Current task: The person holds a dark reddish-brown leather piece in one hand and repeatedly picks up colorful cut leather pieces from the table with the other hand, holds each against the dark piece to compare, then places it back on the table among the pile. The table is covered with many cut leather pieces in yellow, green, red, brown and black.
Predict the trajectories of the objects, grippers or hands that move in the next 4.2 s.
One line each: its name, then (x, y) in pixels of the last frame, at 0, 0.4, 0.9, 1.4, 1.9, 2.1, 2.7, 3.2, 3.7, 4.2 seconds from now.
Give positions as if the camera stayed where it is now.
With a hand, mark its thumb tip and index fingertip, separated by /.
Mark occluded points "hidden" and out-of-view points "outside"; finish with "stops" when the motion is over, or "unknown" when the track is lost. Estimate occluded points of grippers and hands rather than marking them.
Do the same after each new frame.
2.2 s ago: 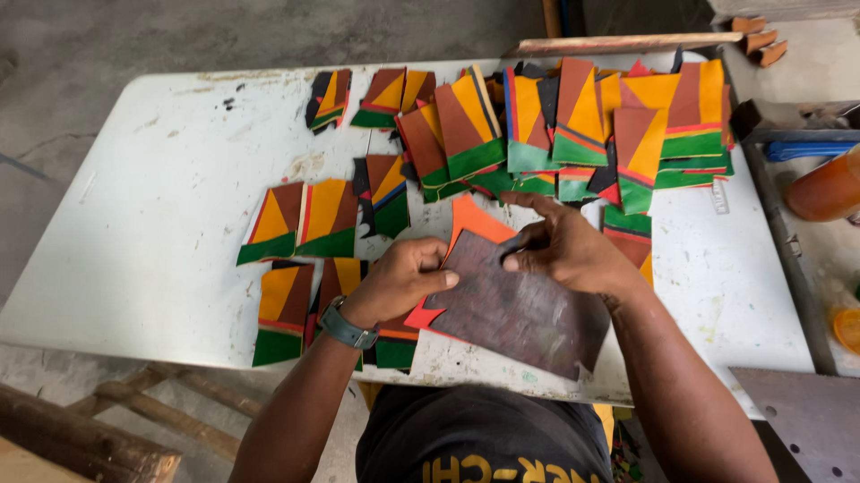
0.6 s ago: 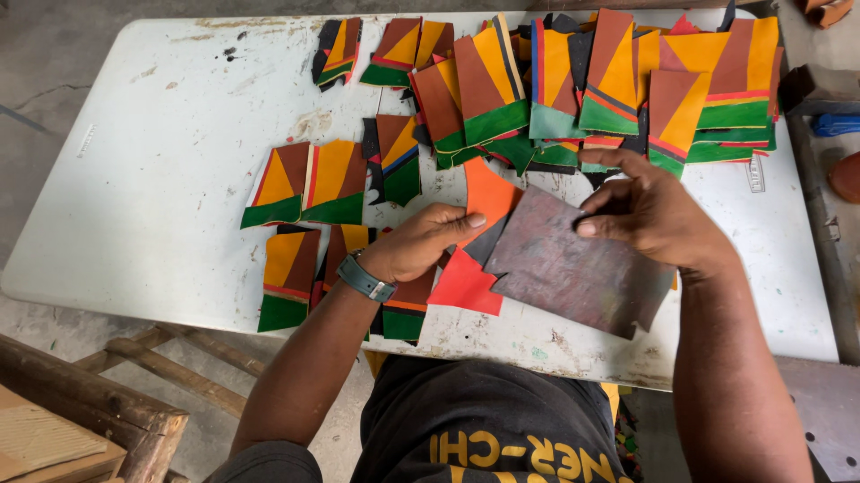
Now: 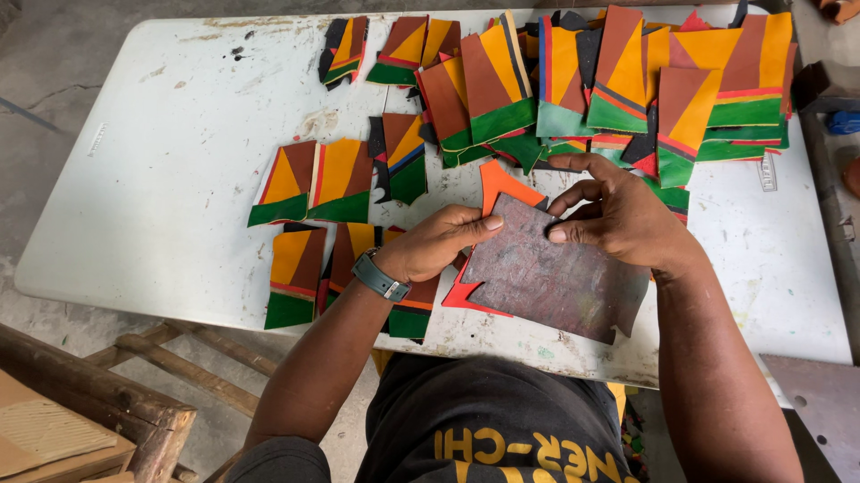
dark reddish-brown leather sheet: (558, 271) (531, 273) (514, 226) (546, 220) (586, 258) (599, 257) (601, 250) (607, 257) (600, 253) (600, 252)
orange, black and red leather piece: (492, 237) (460, 242) (426, 215) (455, 209) (491, 228) (493, 227) (502, 226) stops
green, brown and yellow leather piece: (661, 225) (661, 225) (661, 225) (662, 254) hidden hidden hidden hidden hidden hidden
left hand: (499, 220)/(493, 246) (474, 248)/(459, 245) (445, 214)/(443, 218) (471, 209)/(444, 224) (507, 235)/(517, 225) (508, 232)/(520, 221) (519, 230)/(529, 220) (524, 232)/(524, 229) (521, 233)/(525, 228) (517, 233)/(523, 225)
right hand: (554, 239)/(551, 164) (642, 194)/(666, 149) (637, 246)/(670, 216) (628, 248)/(670, 219) unknown

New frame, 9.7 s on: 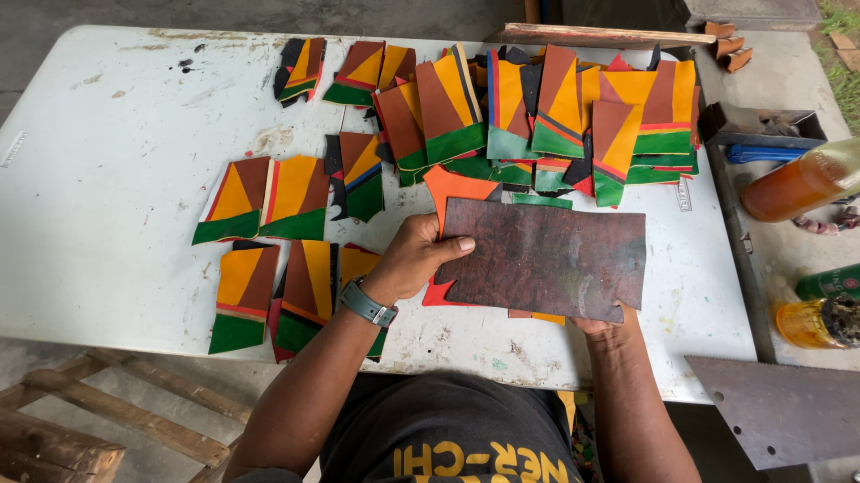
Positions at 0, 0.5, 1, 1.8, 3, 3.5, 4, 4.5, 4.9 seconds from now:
dark reddish-brown leather sheet: (543, 259) (537, 264) (546, 271) (554, 269) (515, 274) (505, 252) (542, 268) stops
orange, black and red leather piece: (458, 239) (455, 245) (461, 250) (473, 249) (448, 264) (426, 241) (454, 248) stops
green, brown and yellow leather piece: hidden (582, 256) (559, 271) (552, 265) (578, 295) (573, 286) (545, 245) (527, 261) (527, 260)
left hand: (470, 245)/(477, 234) (468, 250)/(475, 242) (474, 255)/(483, 245) (484, 254)/(492, 241) (456, 266)/(463, 258) (440, 247)/(437, 250) (466, 255)/(475, 245) stops

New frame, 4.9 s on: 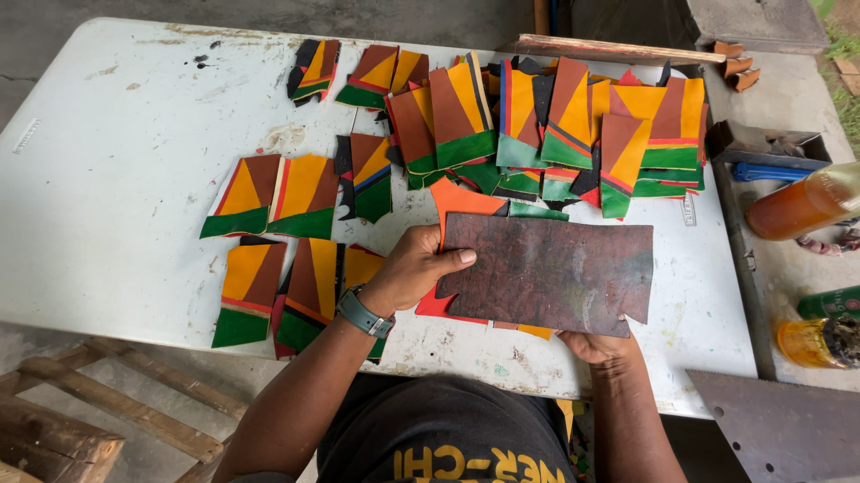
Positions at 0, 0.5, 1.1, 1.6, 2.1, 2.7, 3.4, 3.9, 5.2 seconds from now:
green, brown and yellow leather piece: (529, 268) (530, 270) (527, 270) (532, 269) (530, 265) (528, 264) (527, 263) (526, 265) (508, 269)
right hand: (574, 289)/(557, 280) (577, 289)/(558, 277) (572, 292)/(557, 279) (569, 287)/(561, 274) (569, 282)/(564, 272) (571, 285)/(566, 276) (570, 287)/(564, 279) (570, 286)/(564, 280) (620, 270)/(598, 259)

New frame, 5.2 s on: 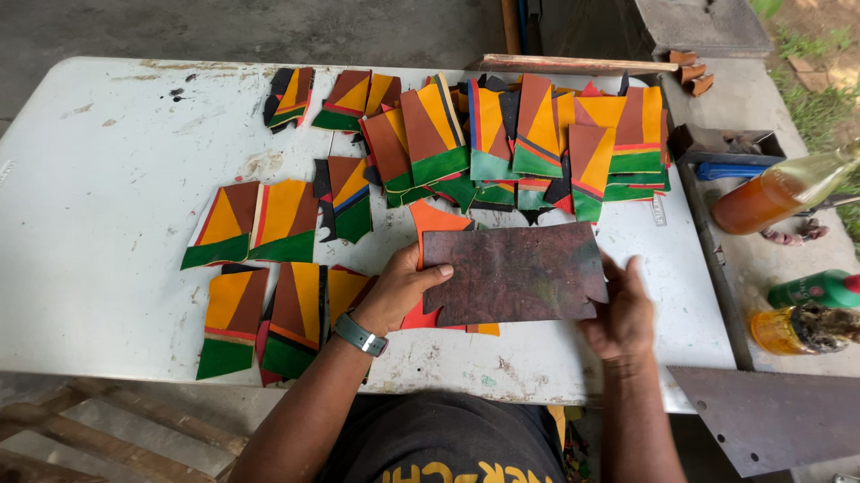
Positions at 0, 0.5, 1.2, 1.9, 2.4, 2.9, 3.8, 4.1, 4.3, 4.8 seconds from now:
dark reddish-brown leather sheet: (512, 275) (582, 302) stops
orange, black and red leather piece: (437, 264) (417, 270) (463, 291) (454, 283) (445, 298) (461, 298) (459, 293) (459, 294) (460, 294) (465, 290)
green, brown and yellow leather piece: (492, 279) (466, 281) (517, 320) (514, 309) (505, 315) (524, 313) stops
left hand: (448, 271)/(456, 247) (425, 263)/(432, 244) (487, 300)/(492, 262) (478, 294)/(475, 255) (472, 288)/(476, 268) (488, 277)/(481, 257) (488, 261)/(491, 246) stops
right hand: (601, 273)/(580, 263) (618, 279)/(675, 247) (513, 306)/(516, 291) (497, 300)/(506, 274) (488, 306)/(502, 278) (514, 287)/(519, 271) (520, 271)/(518, 262) (517, 273)/(519, 263) (517, 273)/(518, 263) (518, 269)/(516, 250)

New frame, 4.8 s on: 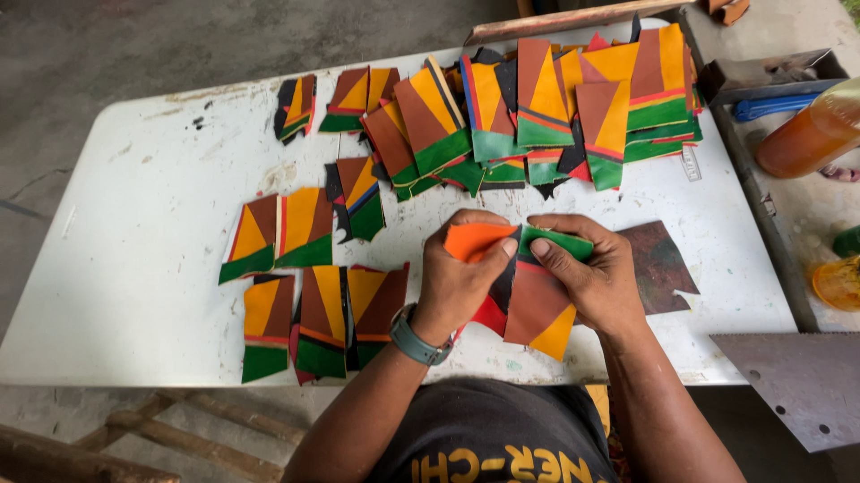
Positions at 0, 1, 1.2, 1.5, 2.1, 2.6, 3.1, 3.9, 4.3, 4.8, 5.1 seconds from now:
orange, black and red leather piece: (484, 275) (484, 265) (516, 243) (539, 223) (491, 253) (491, 237) (484, 223) (492, 227) (489, 234) stops
green, brown and yellow leather piece: (544, 291) (545, 279) (563, 257) (577, 245) (571, 266) (567, 249) (555, 232) (561, 234) (556, 243) stops
left hand: (509, 242)/(502, 226) (508, 266)/(500, 237) (528, 245)/(514, 205) (546, 227)/(532, 192) (509, 290)/(519, 257) (512, 274)/(505, 244) (507, 260)/(501, 226) (516, 279)/(503, 226) (511, 300)/(508, 224) (508, 315)/(503, 234) (507, 312)/(496, 226)
right hand: (538, 247)/(535, 228) (521, 272)/(521, 254) (545, 249)/(548, 236) (566, 238)/(571, 221) (548, 288)/(536, 281) (540, 274)/(538, 265) (541, 279)/(530, 272) (536, 283)/(534, 280) (537, 304)/(529, 291) (532, 314)/(528, 294) (529, 313)/(527, 295)

